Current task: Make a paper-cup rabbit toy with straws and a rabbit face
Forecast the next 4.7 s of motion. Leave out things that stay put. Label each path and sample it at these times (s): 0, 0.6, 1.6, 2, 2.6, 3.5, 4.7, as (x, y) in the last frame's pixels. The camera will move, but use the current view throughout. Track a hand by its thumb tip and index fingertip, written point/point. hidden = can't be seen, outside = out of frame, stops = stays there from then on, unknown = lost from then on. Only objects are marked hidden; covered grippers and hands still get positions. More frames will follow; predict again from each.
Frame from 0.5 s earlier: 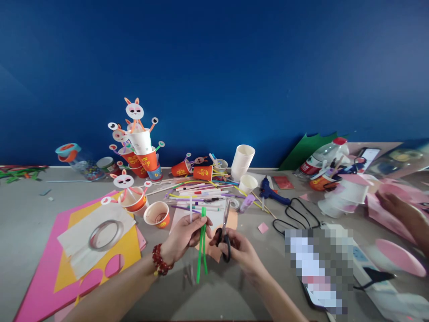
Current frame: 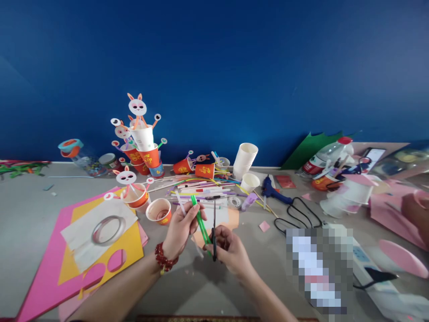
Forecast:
black-handled scissors: (214, 234) (214, 230) (203, 252) (203, 248) (203, 246) (225, 241) (233, 241)
bunch of green and white straws: (201, 222) (200, 218) (171, 232) (170, 237) (170, 233) (180, 209) (183, 211)
left hand: (199, 205)/(203, 209) (205, 219)/(207, 219) (188, 223)/(186, 222) (191, 226)/(189, 226) (192, 225)/(189, 224) (191, 211)/(191, 213) (190, 212)/(189, 220)
right hand: (203, 249)/(216, 241) (204, 240)/(214, 236) (208, 265)/(197, 267) (205, 255)/(197, 262) (207, 251)/(198, 260) (227, 251)/(229, 250) (218, 198)/(217, 198)

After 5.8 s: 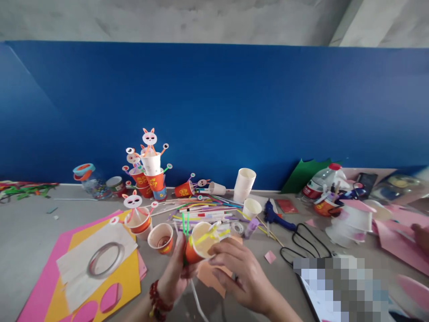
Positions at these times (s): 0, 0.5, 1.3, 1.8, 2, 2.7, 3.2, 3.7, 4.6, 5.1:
bunch of green and white straws: (185, 234) (194, 255) (177, 250) (176, 249) (176, 249) (175, 249) (180, 259) (179, 256) stops
red cup toy with yellow straws: (200, 245) (210, 272) (191, 246) (189, 244) (190, 244) (190, 243) (194, 254) stops
left hand: (185, 236)/(196, 254) (195, 280)/(203, 261) (188, 259)/(188, 240) (187, 257)/(188, 242) (188, 257)/(188, 239) (188, 256)/(188, 240) (188, 270)/(190, 245) stops
right hand: (219, 268)/(211, 268) (234, 243)/(237, 261) (216, 191)/(215, 192) (218, 187)/(221, 183) (219, 190)/(219, 189) (220, 193)/(221, 192) (198, 194)/(198, 191) (211, 194)/(206, 194) (220, 191)/(220, 191) (218, 189)/(221, 189)

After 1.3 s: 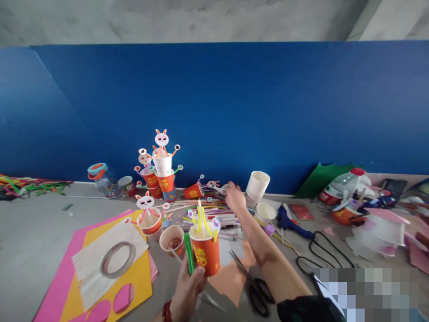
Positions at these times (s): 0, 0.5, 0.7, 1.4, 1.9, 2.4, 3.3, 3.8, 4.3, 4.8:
bunch of green and white straws: (190, 254) (189, 253) (188, 253) (188, 252) (193, 263) (192, 260) stops
red cup toy with yellow straws: (206, 251) (204, 250) (205, 249) (205, 248) (211, 261) stops
left hand: (202, 264)/(200, 244) (201, 262)/(200, 245) (202, 262)/(200, 243) (202, 261)/(200, 243) (203, 277)/(203, 249) (202, 276)/(202, 248) (202, 275)/(203, 247) (202, 274)/(202, 247) (203, 275)/(207, 252) (203, 275)/(207, 253)
right hand: (226, 193)/(225, 194) (228, 189)/(231, 185) (229, 192)/(229, 191) (230, 196)/(231, 194) (208, 196)/(208, 193) (222, 196)/(216, 196) (230, 193)/(230, 194) (229, 191)/(231, 192) (229, 183)/(233, 185) (230, 188)/(231, 179)

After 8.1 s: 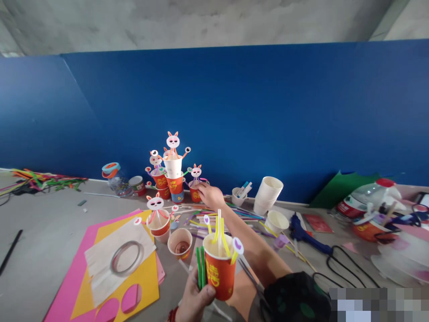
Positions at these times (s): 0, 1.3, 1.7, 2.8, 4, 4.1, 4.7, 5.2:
bunch of green and white straws: (201, 267) (201, 266) (200, 266) (203, 271) (199, 260) (201, 257) (194, 252) (206, 252)
red cup toy with yellow straws: (220, 269) (220, 268) (220, 269) (223, 273) (216, 262) (221, 263) (235, 259) (232, 284)
red cup rabbit with purple straws: (196, 192) (208, 194) (208, 194) (199, 193) stops
pink straw: hidden (216, 180) (230, 203) hidden (246, 278) stops
left hand: (210, 288)/(213, 262) (211, 286)/(211, 256) (209, 283)/(210, 249) (211, 292)/(215, 265) (204, 256)/(217, 272) (206, 256)/(213, 264) (207, 257)/(206, 265) (217, 259)/(217, 254)
right hand: (200, 192)/(195, 189) (214, 178)/(214, 180) (232, 191)/(229, 194) (201, 193)/(203, 189) (230, 249)/(225, 247) (235, 249)/(231, 250) (239, 246)/(236, 246) (239, 261)/(242, 264)

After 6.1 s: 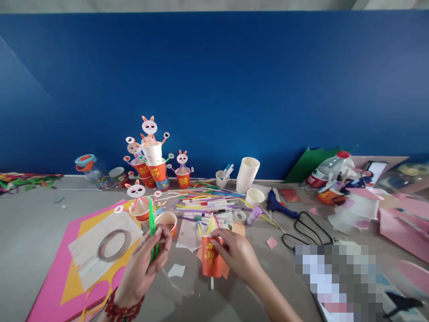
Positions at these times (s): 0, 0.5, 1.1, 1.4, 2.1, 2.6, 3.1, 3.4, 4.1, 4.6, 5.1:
bunch of green and white straws: (153, 231) (221, 270) (238, 298) (237, 276) (238, 279) (236, 298) (240, 281) (266, 257) (289, 264) (308, 275) (323, 275)
red cup toy with yellow straws: (212, 256) (213, 251) (213, 251) (213, 251) (213, 251) (213, 251) (213, 251) (213, 251) (194, 250) (137, 237) (166, 249)
left hand: (163, 229)/(168, 237) (223, 282)/(221, 303) (227, 305)/(234, 311) (226, 294)/(230, 303) (218, 284)/(212, 300) (225, 303)/(218, 295) (216, 291)/(213, 293) (204, 265)/(203, 265) (182, 258)/(182, 225) (104, 242)/(133, 200) (162, 250)/(167, 227)
right hand: (216, 239)/(213, 239) (218, 278)/(217, 275) (231, 297)/(228, 291) (236, 273)/(236, 277) (230, 280)/(224, 274) (224, 300)/(213, 287) (233, 273)/(226, 277) (263, 245)/(258, 253) (290, 247)/(286, 259) (312, 257)/(305, 271) (329, 260)/(319, 272)

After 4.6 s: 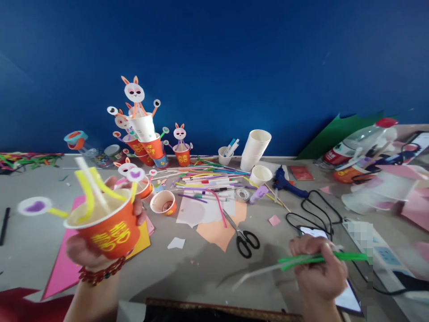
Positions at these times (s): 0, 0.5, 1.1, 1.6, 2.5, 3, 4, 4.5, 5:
bunch of green and white straws: (315, 259) (335, 262) (386, 289) (352, 274) (340, 268) (324, 260) (236, 251) (236, 251) hidden
red cup toy with yellow straws: (109, 228) (155, 235) (206, 256) (202, 244) (220, 176) (211, 181) stops
left hand: (72, 232)/(115, 181) (155, 231)/(162, 207) (206, 244)/(212, 223) (196, 226)/(199, 216) (212, 170)/(212, 165) (205, 220)/(207, 202) (205, 234)/(211, 218) (225, 282)/(236, 261) (228, 281)/(234, 262)
right hand: (323, 243)/(311, 254) (347, 249)/(329, 258) (409, 277)/(382, 284) (364, 260)/(345, 268) (352, 252)/(333, 261) (336, 244)/(323, 255) (233, 226)/(235, 216) (165, 182)/(165, 178) (162, 184)/(163, 180)

